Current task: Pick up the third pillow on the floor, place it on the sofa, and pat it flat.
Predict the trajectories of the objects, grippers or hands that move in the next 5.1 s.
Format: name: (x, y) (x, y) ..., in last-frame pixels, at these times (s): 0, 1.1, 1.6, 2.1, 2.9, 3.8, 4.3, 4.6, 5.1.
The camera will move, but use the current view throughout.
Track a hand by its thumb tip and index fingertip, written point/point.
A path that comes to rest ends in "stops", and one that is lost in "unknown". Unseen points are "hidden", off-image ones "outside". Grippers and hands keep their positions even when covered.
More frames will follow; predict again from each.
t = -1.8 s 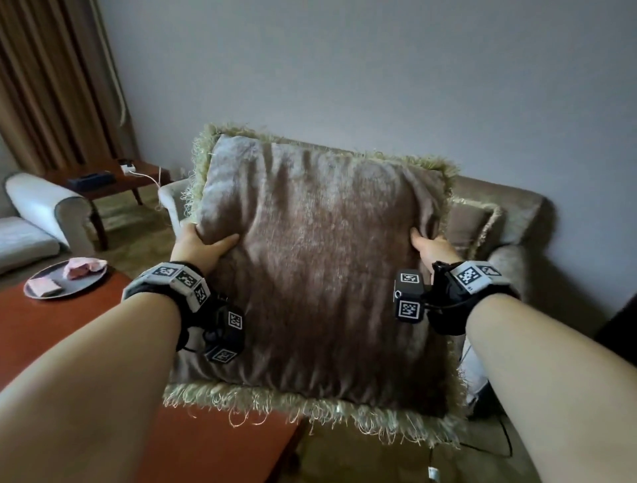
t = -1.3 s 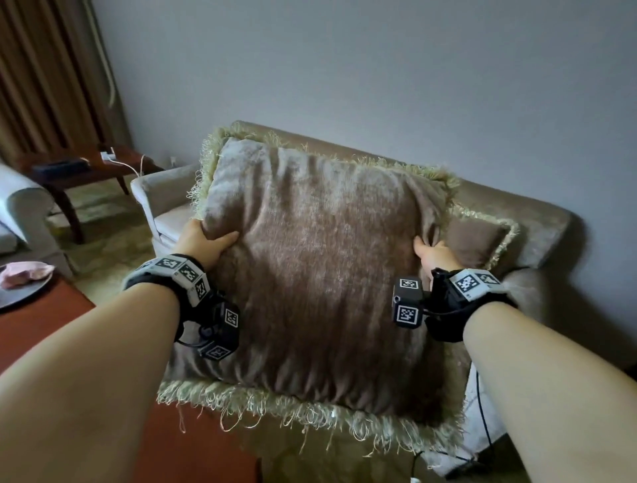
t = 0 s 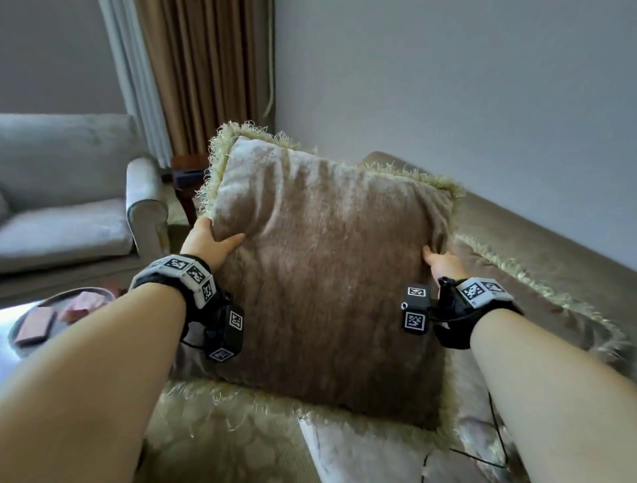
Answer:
brown velvet fringed pillow: (320, 279) (345, 170) (358, 188) (358, 213) (361, 217) (362, 219) (351, 200) (357, 210) (360, 209)
left hand: (244, 231)/(219, 225) (311, 160)/(306, 156) (332, 188)/(331, 181) (333, 211)/(334, 205) (338, 215)/(337, 211) (325, 241)/(337, 239) (353, 202)/(364, 188) (350, 224)/(362, 211) (323, 216)/(330, 216)
right hand: (418, 248)/(431, 255) (395, 185)/(409, 197) (389, 221)/(387, 219) (388, 238)/(394, 240) (387, 245)/(395, 252) (332, 255)/(341, 250) (363, 202)/(375, 195) (357, 219)/(371, 211) (330, 231)/(335, 234)

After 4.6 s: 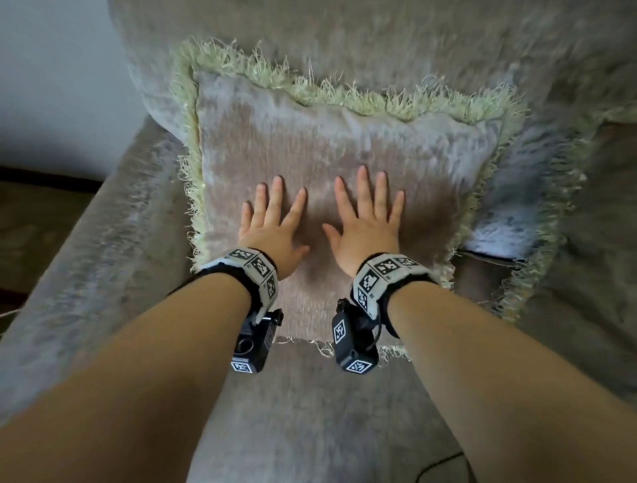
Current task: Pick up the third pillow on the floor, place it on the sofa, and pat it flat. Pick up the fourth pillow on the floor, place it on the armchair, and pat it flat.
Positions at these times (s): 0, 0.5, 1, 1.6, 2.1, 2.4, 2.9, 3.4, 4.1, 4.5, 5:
left hand: (309, 241)/(303, 184) (253, 310)/(249, 276) unknown
right hand: (323, 219)/(339, 172) (320, 327)/(323, 310) unknown

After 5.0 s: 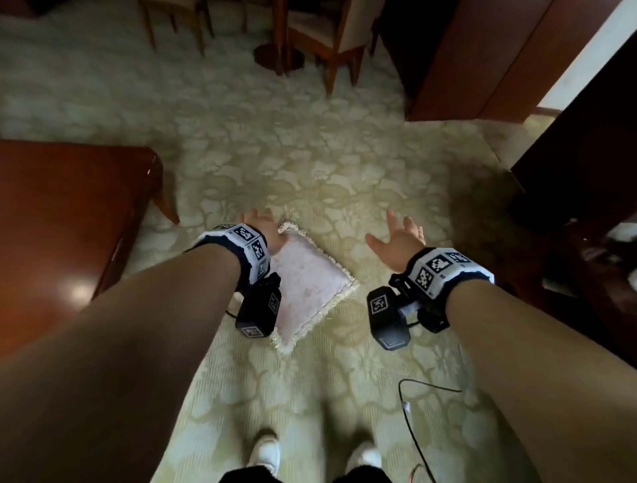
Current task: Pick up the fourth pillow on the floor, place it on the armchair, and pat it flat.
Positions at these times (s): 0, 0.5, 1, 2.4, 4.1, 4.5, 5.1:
grey velvet fringed pillow: (292, 284) (292, 284) (292, 284) (275, 231) hidden hidden hidden
left hand: (289, 230)/(263, 209) (284, 216)/(252, 216) (267, 231)/(238, 237) (235, 246)/(229, 253) unknown
right hand: (365, 235)/(390, 210) (353, 190)/(365, 172) (319, 202)/(327, 190) (285, 198)/(291, 206) unknown

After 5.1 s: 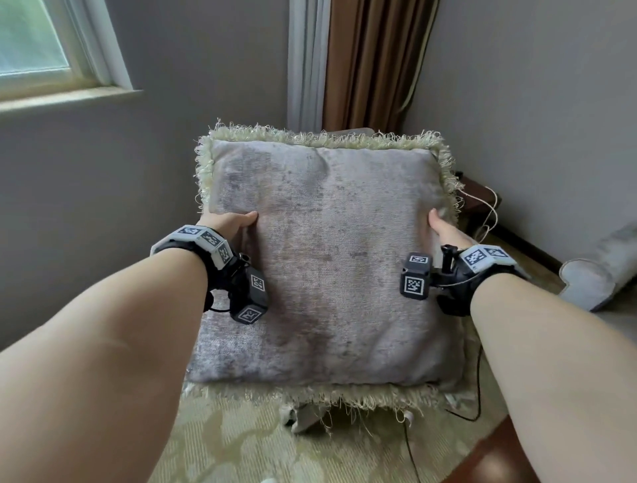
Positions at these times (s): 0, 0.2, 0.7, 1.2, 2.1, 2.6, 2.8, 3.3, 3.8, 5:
grey velvet fringed pillow: (328, 264) (324, 220) (353, 183) (362, 172) (330, 220) (336, 210) (335, 215) (328, 224) (339, 215) (332, 220)
left hand: (258, 211)/(231, 212) (266, 177)/(240, 185) (302, 161)/(281, 167) (323, 185)/(305, 186) (299, 237)/(288, 241) (323, 198)/(309, 179) (334, 225)/(320, 209) (351, 268)/(345, 265) (326, 216)/(311, 201) (347, 253)/(334, 248)
right hand: (420, 201)/(430, 233) (410, 176)/(421, 209) (406, 142)/(416, 171) (396, 167)/(401, 175) (359, 216)/(363, 218) (338, 187)/(336, 171) (336, 222)/(331, 207) (378, 265)/(377, 267) (342, 204)/(336, 191) (374, 255)/(365, 248)

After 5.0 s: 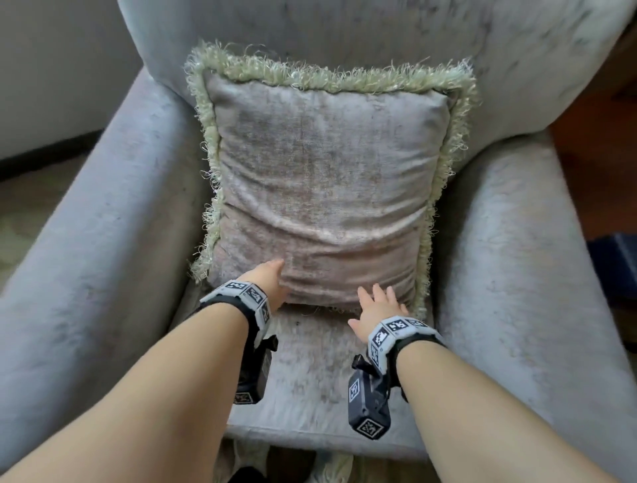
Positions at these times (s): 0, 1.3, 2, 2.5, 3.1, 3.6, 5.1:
grey velvet fringed pillow: (323, 194) (313, 195) (337, 173) (338, 142) (328, 136) (330, 134) (370, 127)
left hand: (288, 284)/(283, 254) (271, 213)/(228, 209) (257, 189)/(245, 179) (256, 103)/(236, 94) (237, 98)/(227, 98) (241, 115)/(231, 112) outside
right hand: (351, 318)/(359, 285) (299, 143)/(329, 96) (347, 115)/(376, 102) (410, 121)/(432, 123) (420, 108)/(433, 112) (423, 99)/(433, 87) outside

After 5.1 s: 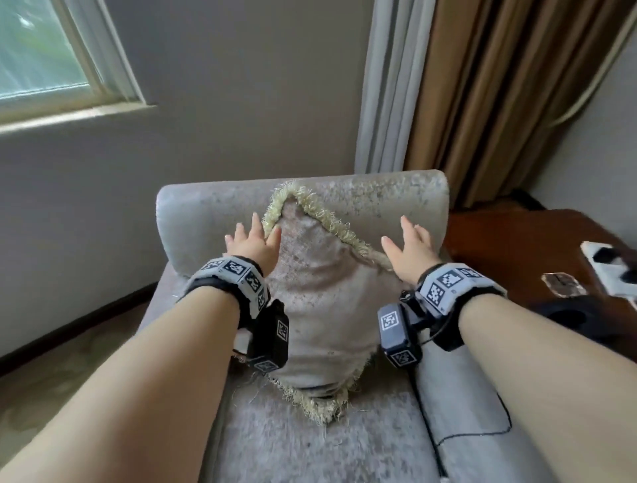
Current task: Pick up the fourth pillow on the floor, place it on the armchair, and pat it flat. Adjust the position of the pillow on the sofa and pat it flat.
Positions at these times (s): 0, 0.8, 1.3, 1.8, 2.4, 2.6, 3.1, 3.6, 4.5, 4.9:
left hand: (277, 228)/(253, 214) outside unknown

